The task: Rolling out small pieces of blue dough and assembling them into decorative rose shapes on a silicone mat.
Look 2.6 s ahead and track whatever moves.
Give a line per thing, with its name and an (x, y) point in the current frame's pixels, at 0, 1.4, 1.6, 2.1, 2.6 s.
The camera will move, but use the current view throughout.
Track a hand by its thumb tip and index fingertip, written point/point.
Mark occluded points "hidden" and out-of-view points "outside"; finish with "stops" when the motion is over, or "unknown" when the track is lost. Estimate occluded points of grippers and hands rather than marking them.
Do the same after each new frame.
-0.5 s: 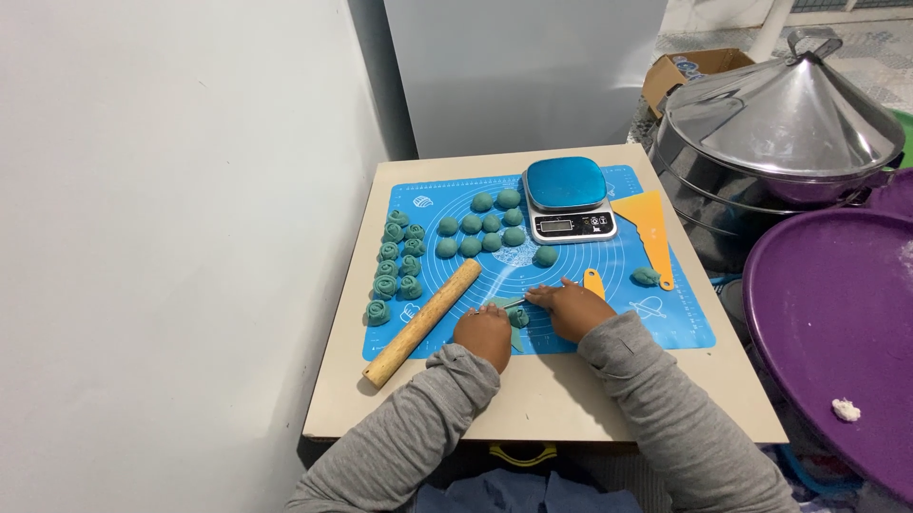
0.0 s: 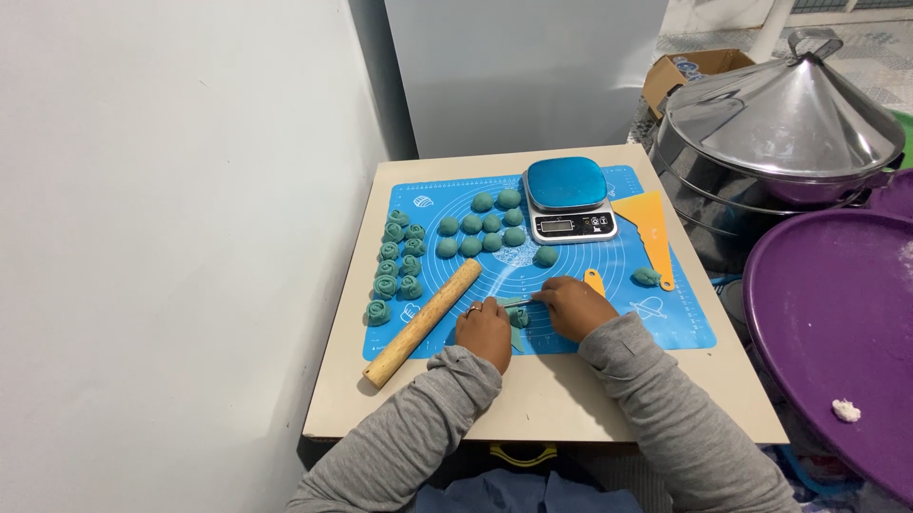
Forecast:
left hand: (497, 331)/(498, 311) (512, 322)/(498, 315) (521, 315)/(495, 301) stops
right hand: (551, 303)/(534, 296) (539, 308)/(531, 299) (532, 311)/(524, 286) (535, 308)/(533, 297) (536, 304)/(531, 294)

